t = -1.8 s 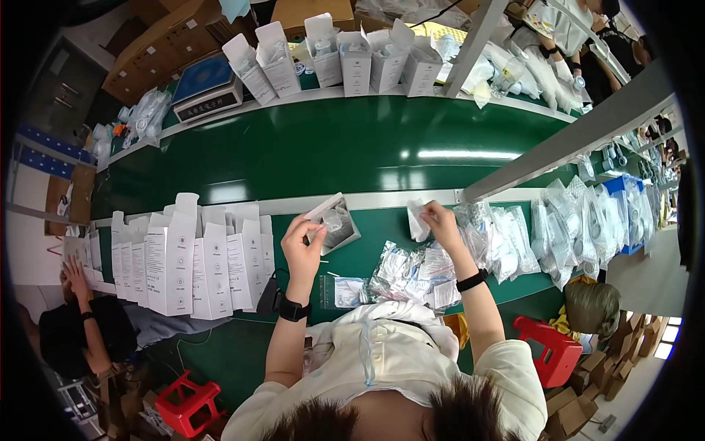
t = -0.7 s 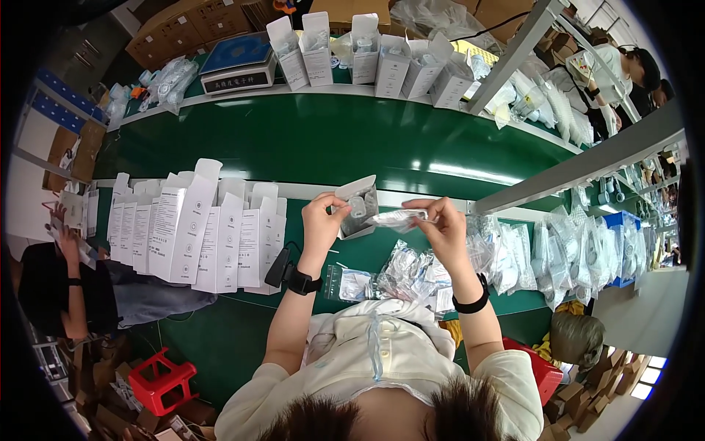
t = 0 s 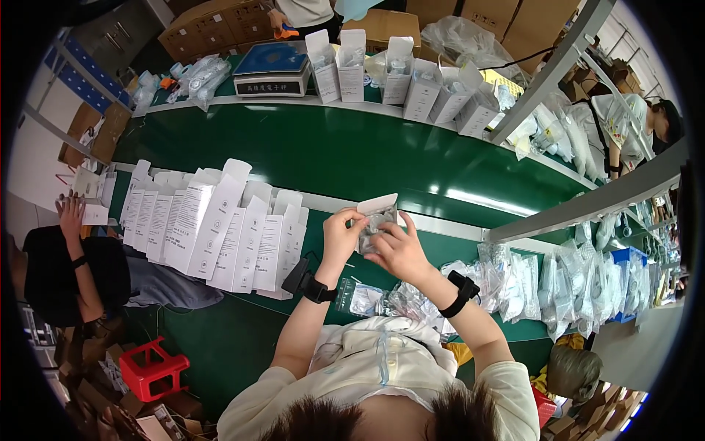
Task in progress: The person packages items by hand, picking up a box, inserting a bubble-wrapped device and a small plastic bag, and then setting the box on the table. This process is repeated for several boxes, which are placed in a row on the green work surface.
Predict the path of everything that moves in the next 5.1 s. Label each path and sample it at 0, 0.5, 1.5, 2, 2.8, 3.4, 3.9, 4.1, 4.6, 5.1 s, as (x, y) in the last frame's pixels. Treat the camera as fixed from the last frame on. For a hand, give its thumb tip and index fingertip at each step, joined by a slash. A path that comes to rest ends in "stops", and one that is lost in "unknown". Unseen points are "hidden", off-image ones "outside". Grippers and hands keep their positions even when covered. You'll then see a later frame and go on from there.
white product box: (378, 224) (391, 213) (383, 81) (376, 90) stops
white product box: (272, 251) (272, 251) (272, 251) (280, 246) (438, 280) (408, 255) (405, 245) (412, 236) (409, 232) (412, 225)
bubble-wrapped device: (377, 223) (390, 211) (380, 72) hidden hidden hidden hidden hidden hidden hidden
bubble-wrapped device: hidden hidden hidden (562, 205) (562, 205) (530, 201) (568, 228) (546, 283) (458, 210) (414, 234)
small plastic accessory bag: (374, 239) (387, 233) hidden hidden hidden hidden hidden hidden hidden hidden
left hand: (365, 221)/(363, 218) (363, 208)/(361, 203) (320, 247)/(308, 233) (282, 242)/(283, 213) (426, 295)/(427, 244) (410, 269)/(389, 221) (404, 255)/(391, 210) (407, 253)/(400, 218) (418, 262)/(397, 233) (407, 250)/(387, 227)
right hand: (374, 256)/(373, 241) (383, 242)/(400, 193) (364, 100)/(405, 97) (330, 252)/(332, 227) (445, 304)/(455, 255) (536, 199)/(541, 192) (570, 222)/(580, 213) (554, 272)/(570, 238) (454, 213)/(483, 203) (429, 258)/(436, 243)

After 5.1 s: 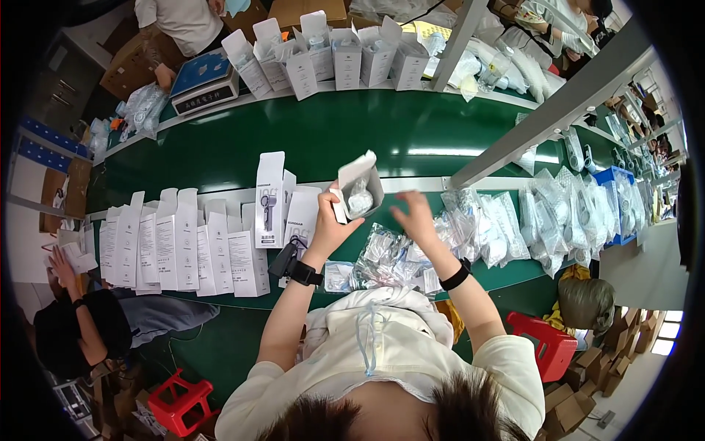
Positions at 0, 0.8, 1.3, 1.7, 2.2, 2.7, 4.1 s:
white product box: (358, 191) (353, 191) (351, 189) (351, 183) (301, 174) stops
white product box: (302, 220) (302, 220) (302, 220) (306, 224) (288, 254) (391, 168) (357, 208)
bubble-wrapped device: (359, 200) (353, 191) (352, 189) (352, 185) (302, 179) stops
bubble-wrapped device: (525, 149) (525, 149) (525, 149) (525, 149) (525, 149) (525, 149) (367, 168)
small plastic accessory bag: hidden (348, 206) (357, 206) (354, 202) (308, 194) (305, 188) (305, 188)
left hand: (360, 217)/(332, 199) (344, 196)/(337, 196) (274, 201)/(255, 189) (315, 229)/(300, 198) (301, 290)/(232, 247) (398, 221)/(373, 175) (380, 216)/(347, 202)
right hand: (389, 220)/(393, 203) (360, 225)/(357, 213) (366, 221)/(379, 174) (349, 217)/(358, 173) (314, 208)/(329, 162) (399, 207)/(402, 167) (375, 194)/(379, 167)

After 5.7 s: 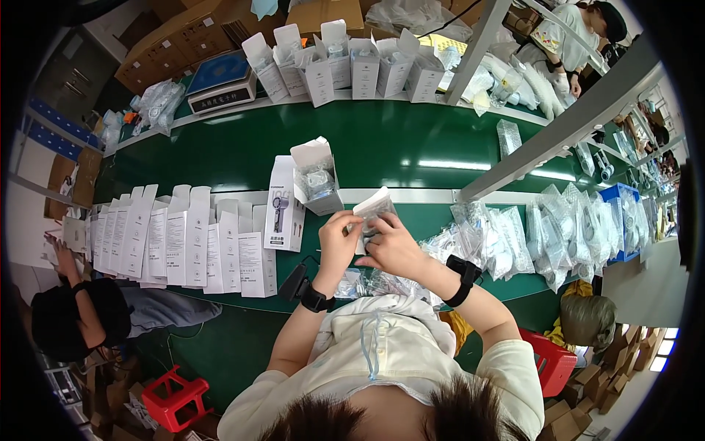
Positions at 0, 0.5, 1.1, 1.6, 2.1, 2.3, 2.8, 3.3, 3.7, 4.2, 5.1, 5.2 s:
white product box: (317, 179) (315, 180) (260, 187) stops
white product box: (373, 218) (373, 212) (320, 179) (296, 182) stops
white product box: (283, 207) (283, 207) (217, 223) (381, 206) (372, 177) (381, 188) (378, 189) (373, 201) (359, 207) (346, 210) (340, 213) (340, 215)
bubble-wrapped device: (317, 181) (316, 183) (265, 192) stops
bubble-wrapped device: (372, 222) (371, 212) (321, 179) (295, 181) stops
bubble-wrapped device: (510, 143) (510, 143) (510, 143) (510, 143) (510, 143) (460, 130) (447, 105) (442, 173) (379, 172) (348, 213) (337, 220) (337, 220)
small plastic accessory bag: (321, 194) (321, 197) (292, 207) hidden hidden hidden hidden hidden hidden hidden hidden hidden
small plastic accessory bag: (371, 233) (375, 228) (325, 196) (300, 197) stops
small plastic accessory bag: (350, 286) (350, 286) (350, 286) (350, 286) (350, 286) (350, 286) (350, 286) (350, 286) (350, 286) (350, 286) (345, 224) (349, 221)
left hand: (359, 227)/(357, 218) (311, 213)/(287, 174) (237, 240)/(183, 236) (368, 244)/(328, 182) (381, 210)/(352, 170) (382, 219)/(369, 178) (384, 221)/(361, 194) (385, 228)/(359, 199) (372, 231)/(348, 202) (360, 238)/(329, 212) (330, 223)/(329, 215) (328, 224)/(328, 216)
right hand: (370, 254)/(366, 238) (374, 242)/(386, 195) (323, 212)/(335, 162) (419, 198)/(388, 171) (431, 160)/(433, 146) (462, 138)/(477, 127) (458, 133)/(481, 116) (467, 198)/(473, 159) (405, 200)/(397, 166) (367, 253)/(359, 236) (353, 236)/(343, 228) (355, 236)/(342, 230)

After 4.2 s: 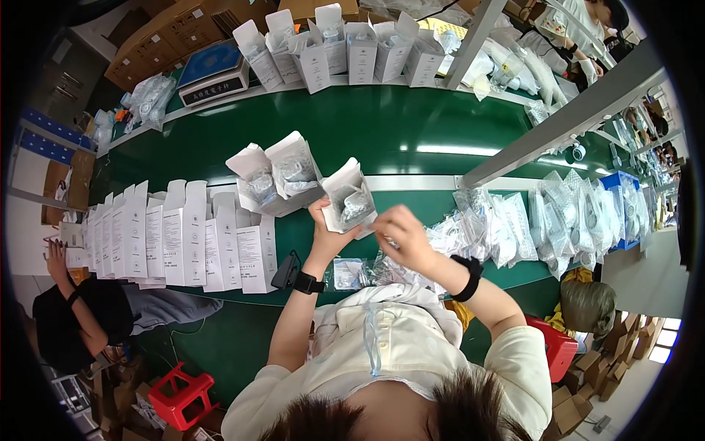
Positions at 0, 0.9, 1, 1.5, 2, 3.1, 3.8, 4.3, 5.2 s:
white product box: (257, 181) (257, 181) (257, 181) (257, 181) (257, 181) (249, 175) (243, 170) stops
white product box: (295, 171) (295, 171) (295, 171) (295, 171) (295, 171) (288, 170) (281, 166) stops
white product box: (349, 200) (343, 203) (344, 205) (350, 208) (348, 211) (327, 157) (320, 155) stops
white product box: hidden hidden hidden (253, 254) (253, 254) (253, 254) (358, 205) (387, 204) (384, 192)
bubble-wrapped device: (261, 186) (261, 186) (261, 186) (261, 186) (261, 186) (253, 178) stops
bubble-wrapped device: (355, 205) (343, 212) (343, 212) (348, 214) (342, 209) (322, 152) stops
bubble-wrapped device: (538, 114) (538, 114) (538, 114) (538, 114) (538, 114) (538, 114) (538, 114) (474, 118) (444, 167)
small plastic accessory bag: (300, 187) (300, 187) (300, 187) (300, 187) (300, 187) (290, 184) stops
small plastic accessory bag: (348, 273) (348, 214) (352, 211) (351, 223) (351, 225) (329, 169) hidden hidden hidden
left hand: (364, 228)/(332, 202) (333, 213)/(332, 206) (331, 214)/(330, 206) (341, 212)/(337, 208) (330, 215)/(324, 212) (263, 203)/(243, 187) (334, 249)/(300, 219) (391, 232)/(383, 188) (396, 224)/(372, 200)
right hand: (373, 244)/(364, 227) (357, 227)/(347, 219) (359, 227)/(346, 221) (355, 237)/(348, 227) (364, 239)/(359, 214) (325, 190)/(337, 140) (371, 245)/(382, 178) (457, 105)/(466, 93) (463, 156)/(482, 146)

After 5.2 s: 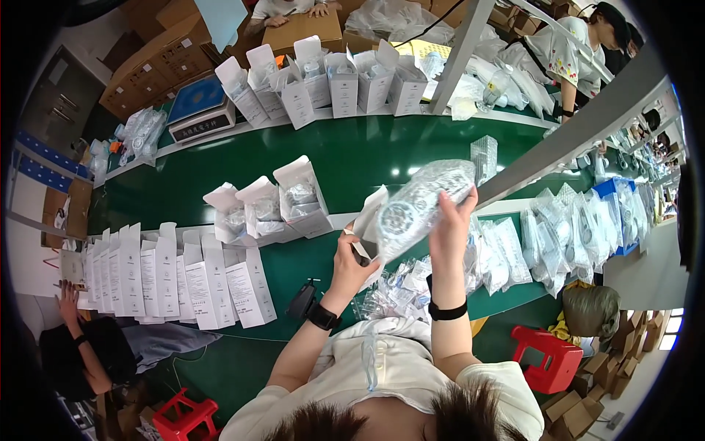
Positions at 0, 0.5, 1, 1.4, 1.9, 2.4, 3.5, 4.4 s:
white product box: (368, 229) (352, 242) (347, 261) (348, 262) (354, 261) (351, 261) (362, 203) (357, 204)
white product box: (250, 290) (250, 290) (250, 290) (250, 290) (250, 290) (250, 290) (250, 290) (267, 307)
bubble-wrapped device: (422, 207) (362, 252) (342, 275) (347, 270) (351, 269) (348, 266) (362, 208) (354, 208)
bubble-wrapped device: (484, 160) (484, 160) (484, 160) (484, 160) (484, 160) (484, 160) (401, 172) (380, 276)
small plastic accessory bag: hidden hidden hidden hidden (395, 270) (368, 266) (371, 212) (368, 208)
left hand: (381, 260)/(356, 239) (372, 273)/(342, 264) (354, 285)/(331, 265) (354, 282)/(348, 267) (348, 278)/(341, 272) (346, 272)/(338, 268) (350, 221)/(345, 207) (283, 321)/(238, 311)
right hand: (442, 193)/(464, 177) (366, 266)/(361, 241) (390, 264)/(387, 242) (370, 271)/(367, 245) (403, 273)/(399, 261) (400, 266)/(399, 264) (398, 164)/(405, 150) (394, 280)/(384, 244)

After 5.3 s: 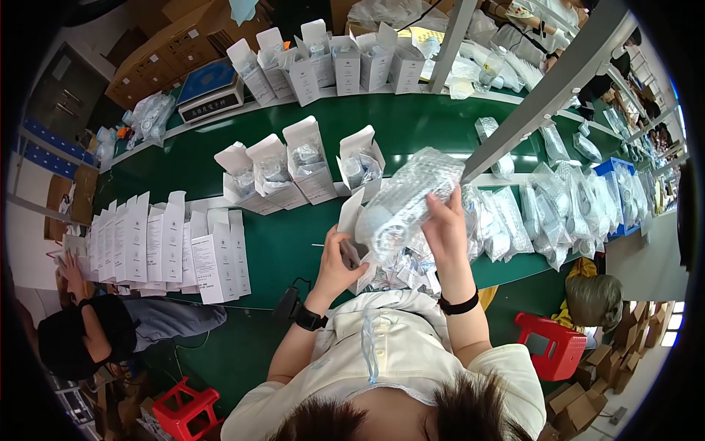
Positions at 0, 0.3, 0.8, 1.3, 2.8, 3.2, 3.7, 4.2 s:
white product box: (355, 237) (341, 224) (326, 233) (319, 229) (271, 217) (264, 202) (267, 219) (271, 224)
white product box: (213, 266) (213, 266) (213, 266) (213, 266) (213, 266) (213, 266) (210, 258) (352, 258)
bubble-wrapped device: (409, 204) (371, 201) (328, 235) (319, 231) (269, 217) (261, 201) (265, 219) (265, 222)
bubble-wrapped device: (492, 143) (492, 143) (492, 143) (492, 143) (492, 143) (492, 143) (492, 143) (396, 148)
small plastic accessory bag: hidden hidden (416, 236) (335, 244) (299, 230) (272, 217) (281, 233) (279, 236)
left hand: (366, 266)/(344, 235) (364, 258)/(337, 241) (337, 260)/(314, 245) (314, 244)/(309, 236) (254, 232)/(248, 226) (223, 268)/(204, 261) (222, 278)/(201, 269) (356, 285)/(344, 265)
right hand: (433, 200)/(440, 173) (371, 219)/(397, 194) (417, 233)/(417, 217) (342, 247)/(351, 243) (288, 253)/(292, 247) (269, 235)/(272, 228) (295, 255)/(283, 245) (394, 146)/(404, 129)

